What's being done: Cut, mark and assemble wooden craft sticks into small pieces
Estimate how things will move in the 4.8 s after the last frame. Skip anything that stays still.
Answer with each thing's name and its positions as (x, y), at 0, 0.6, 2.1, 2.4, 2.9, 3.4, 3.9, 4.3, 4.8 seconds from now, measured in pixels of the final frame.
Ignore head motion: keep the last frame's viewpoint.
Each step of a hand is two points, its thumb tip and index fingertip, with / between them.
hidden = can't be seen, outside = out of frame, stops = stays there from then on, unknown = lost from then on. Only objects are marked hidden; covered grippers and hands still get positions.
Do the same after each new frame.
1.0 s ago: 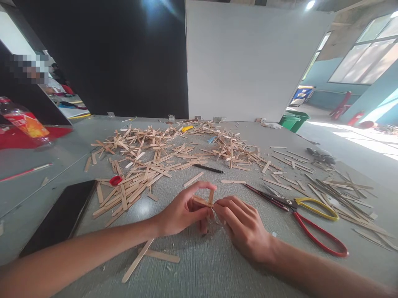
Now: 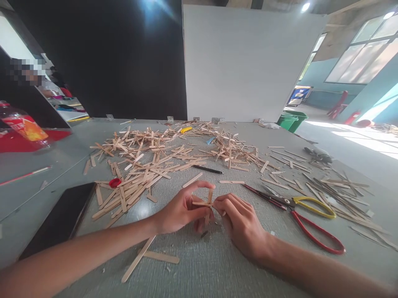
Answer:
interlocked wooden craft stick cross: (209, 204) (210, 205) (208, 194) (209, 194) (208, 202) stops
left hand: (215, 211)/(214, 191) (216, 217)/(214, 196) (211, 198)/(207, 194) (212, 202)/(211, 196) (215, 207)/(208, 203) (216, 213)/(213, 198) (215, 210)/(210, 202) (213, 208)/(210, 203) (212, 199)/(212, 205)
right hand: (221, 207)/(216, 214) (219, 209)/(214, 214) (219, 199)/(214, 200) (215, 198)/(212, 201) (211, 205)/(212, 214) (215, 201)/(214, 207) (213, 203)/(213, 210) stops

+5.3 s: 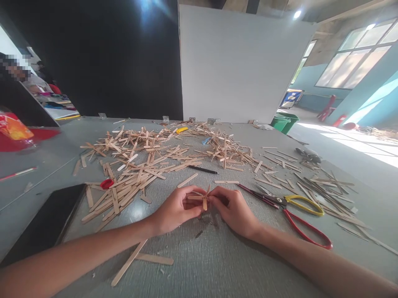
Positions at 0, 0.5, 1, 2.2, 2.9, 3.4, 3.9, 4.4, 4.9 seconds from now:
interlocked wooden craft stick cross: (205, 199) (204, 200) (204, 196) (200, 185) (200, 188) (201, 188) (203, 191) (203, 195) (204, 200)
left hand: (208, 210)/(208, 198) (209, 209)/(207, 199) (209, 213)/(208, 194) (199, 186)/(200, 192) (198, 188)/(200, 194) (198, 190)/(200, 193) (200, 193)/(205, 196) (205, 200)/(196, 177) (209, 209)/(209, 197)
right hand: (210, 198)/(207, 205) (209, 201)/(211, 209) (212, 198)/(207, 204) (216, 195)/(213, 188) (211, 206)/(195, 189) (211, 204)/(208, 205) (208, 210)/(206, 196) (215, 198)/(207, 200) (211, 200)/(205, 204)

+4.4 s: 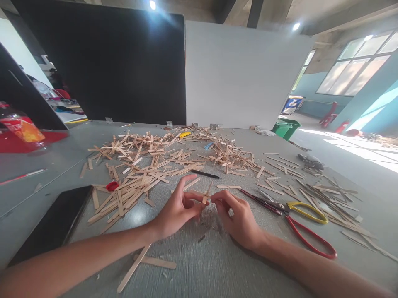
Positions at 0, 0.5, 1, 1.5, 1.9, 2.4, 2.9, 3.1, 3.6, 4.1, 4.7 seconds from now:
interlocked wooden craft stick cross: (206, 199) (207, 204) (207, 205) (207, 207) (207, 205) (209, 201) (210, 210) (208, 205) (205, 210) (209, 210) (210, 206)
left hand: (208, 204)/(199, 181) (212, 213)/(212, 202) (209, 215)/(214, 199) (210, 218)/(214, 205) (211, 216)/(215, 199) (209, 206)/(210, 201) (215, 215)/(209, 215) (213, 211)/(208, 212) (209, 211)/(201, 213) (210, 211)/(206, 215) (205, 204)/(206, 204)
right hand: (218, 202)/(210, 204) (214, 204)/(208, 208) (214, 202)/(213, 212) (216, 206)/(211, 214) (213, 204)/(216, 216) (215, 200)/(212, 208) (217, 201)/(213, 209) (225, 199)/(216, 193) (216, 211)/(213, 205) (217, 210)/(214, 212) (219, 205)/(217, 205)

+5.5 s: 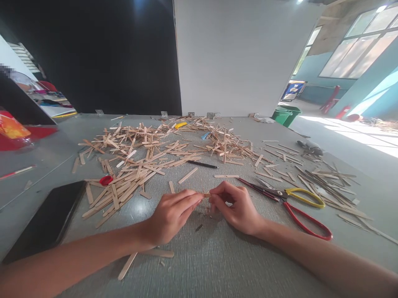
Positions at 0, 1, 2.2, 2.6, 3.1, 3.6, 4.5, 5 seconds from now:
interlocked wooden craft stick cross: (206, 195) (204, 193) (203, 194) (204, 191) (202, 187) (201, 187) (204, 191) (204, 191)
left hand: (195, 202)/(207, 200) (193, 197)/(201, 196) (194, 196)/(202, 195) (198, 199)/(198, 202) (194, 187)/(189, 203) (195, 184)/(187, 204) (199, 192)/(193, 209) (199, 193)/(201, 187)
right hand: (212, 197)/(212, 199) (212, 193)/(212, 196) (210, 200)/(209, 202) (208, 201)/(211, 203) (210, 195)/(208, 182) (212, 197)/(199, 184) (203, 202)/(204, 211) (206, 196)/(207, 201)

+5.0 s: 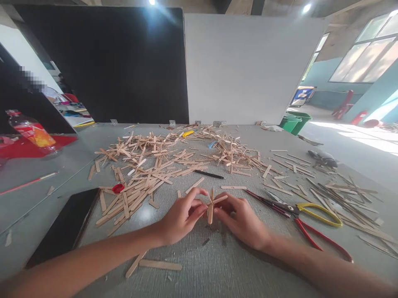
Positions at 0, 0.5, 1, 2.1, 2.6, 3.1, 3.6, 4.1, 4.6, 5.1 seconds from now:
interlocked wooden craft stick cross: (211, 204) (212, 208) (210, 200) (216, 207) (217, 215) (217, 212) (213, 205) (214, 202) (212, 205) (211, 206)
left hand: (207, 205)/(208, 199) (206, 209)/(214, 201) (205, 201)/(211, 193) (210, 210)/(209, 217) (218, 222)/(212, 241) (216, 221)/(210, 238) (212, 204)/(210, 226) (213, 205)/(216, 208) (218, 218)/(216, 211) (218, 216)/(211, 204)
right hand: (214, 209)/(215, 214) (217, 224)/(211, 224) (223, 209)/(220, 204) (215, 213)/(215, 224) (215, 222)/(219, 238) (215, 217)/(218, 234) (220, 211)/(217, 213) (221, 205)/(222, 206) (218, 208)/(220, 211) (217, 205)/(218, 209)

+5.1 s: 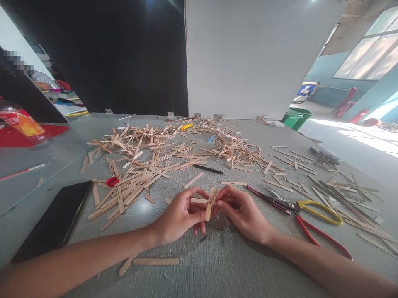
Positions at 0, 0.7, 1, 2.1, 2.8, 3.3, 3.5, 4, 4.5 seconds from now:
left hand: (217, 213)/(210, 200) (218, 215)/(207, 203) (217, 215)/(212, 203) (217, 212)/(219, 201) (217, 215)/(216, 207) (218, 217)/(217, 208) (218, 215)/(215, 209) stops
right hand: (216, 202)/(217, 206) (216, 206)/(215, 210) (216, 207)/(215, 211) (217, 206)/(214, 207) (216, 206)/(215, 208) (213, 231)/(201, 224) (214, 228)/(204, 225) (223, 208)/(217, 201) (219, 205)/(220, 212)

